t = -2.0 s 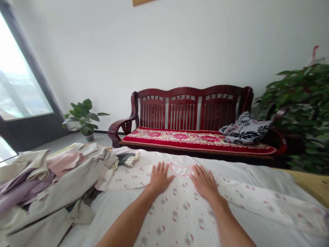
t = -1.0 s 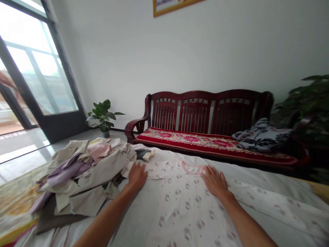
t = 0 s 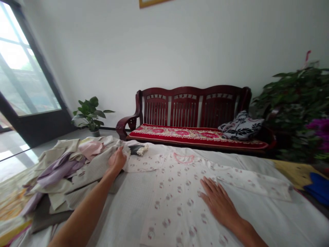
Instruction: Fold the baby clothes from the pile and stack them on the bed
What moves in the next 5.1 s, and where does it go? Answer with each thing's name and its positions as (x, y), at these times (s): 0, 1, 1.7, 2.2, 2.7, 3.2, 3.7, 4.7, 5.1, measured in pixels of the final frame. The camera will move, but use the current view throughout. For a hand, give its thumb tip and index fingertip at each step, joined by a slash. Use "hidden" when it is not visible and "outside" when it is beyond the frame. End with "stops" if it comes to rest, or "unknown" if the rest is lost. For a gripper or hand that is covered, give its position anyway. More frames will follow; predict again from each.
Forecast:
right hand: (202, 195)/(200, 182) (191, 168)/(191, 169) (196, 156)/(194, 156) (197, 157)/(195, 156) (198, 161)/(197, 160) (198, 162)/(196, 162) (198, 161)/(197, 161) (189, 168)/(193, 161) (192, 170)/(196, 162)

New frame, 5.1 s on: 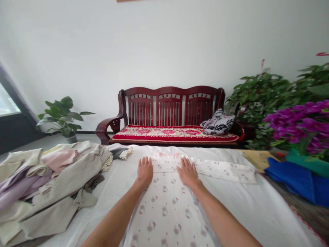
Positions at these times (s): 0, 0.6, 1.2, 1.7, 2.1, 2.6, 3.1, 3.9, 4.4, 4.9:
left hand: (153, 165)/(152, 159) (152, 190)/(149, 178) (148, 195)/(146, 182) (147, 196)/(147, 184) (147, 198)/(148, 186) stops
right hand: (177, 168)/(180, 159) (188, 189)/(191, 177) (190, 190)/(192, 178) (191, 190)/(191, 178) (192, 192)/(191, 180) (206, 190)/(200, 182) (245, 172)/(255, 173) (248, 173)/(253, 176) (245, 171)/(250, 175) unknown

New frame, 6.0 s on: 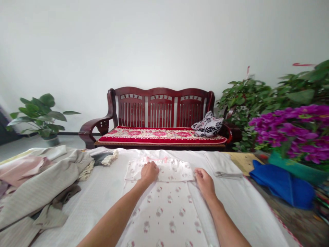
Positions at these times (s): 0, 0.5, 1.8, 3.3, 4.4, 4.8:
left hand: (155, 167)/(155, 168) (144, 164)/(144, 161) (142, 166)/(145, 160) (155, 172)/(154, 163) (150, 173)/(146, 163) (151, 173)/(147, 164)
right hand: (197, 173)/(194, 170) (185, 179)/(183, 168) (190, 178)/(182, 176) (175, 171)/(178, 162) (174, 167)/(179, 160) (164, 173)/(166, 163)

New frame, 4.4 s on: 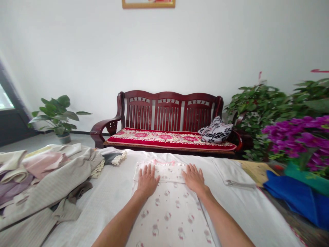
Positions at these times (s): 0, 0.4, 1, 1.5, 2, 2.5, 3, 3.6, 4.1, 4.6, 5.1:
white patterned baby shirt with pink collar: (168, 198) (168, 198) (168, 198) (168, 198) (168, 198) (168, 198) (165, 202) (165, 201) (165, 199) (166, 194) (165, 189)
left hand: (158, 175)/(154, 166) (158, 175)/(154, 166) (153, 189)/(152, 175) (151, 236)/(157, 213) outside outside outside (116, 236)/(116, 240) (119, 238)/(122, 235) (129, 195)/(131, 191) (131, 185)/(134, 178)
right hand: (182, 171)/(186, 165) (171, 177)/(173, 167) (189, 184)/(192, 174) (181, 224)/(182, 202) (197, 234)/(195, 211) outside/(207, 245) outside (216, 237)/outside outside/(203, 230) (202, 216)/(201, 212) (198, 188)/(195, 188)

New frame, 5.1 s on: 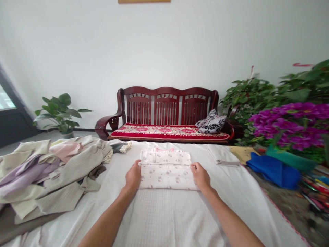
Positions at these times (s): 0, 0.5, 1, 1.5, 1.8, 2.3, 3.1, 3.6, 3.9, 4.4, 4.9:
white patterned baby shirt with pink collar: (166, 170) (166, 169) (166, 169) (166, 169) (166, 169) (166, 169) (166, 169) (166, 167) (166, 160) stops
left hand: (138, 166)/(140, 161) (141, 165)/(140, 162) (160, 181)/(160, 169) (157, 183)/(158, 170) (153, 184)/(155, 172) (154, 185)/(155, 172) (138, 185)/(141, 188) (138, 177)/(140, 178) (141, 157)/(142, 158) (145, 148)/(145, 149) (145, 148)/(145, 151)
right hand: (193, 166)/(191, 166) (193, 167)/(191, 165) (176, 179)/(178, 168) (174, 186)/(174, 173) (180, 185)/(179, 172) (165, 200)/(161, 183) (200, 189)/(190, 188) (197, 181)/(192, 182) (192, 160)/(190, 160) (186, 149)/(185, 151) (184, 149)/(186, 151)

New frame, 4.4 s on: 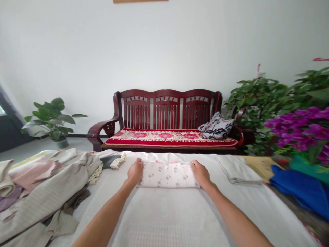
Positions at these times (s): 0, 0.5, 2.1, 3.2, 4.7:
white patterned baby shirt with pink collar: (167, 174) (167, 173) (166, 173) (165, 202) (174, 206)
left hand: (141, 162)/(142, 163) (142, 162)/(142, 164) (143, 164)/(143, 163) (155, 195)/(162, 185) (196, 181)/(195, 182)

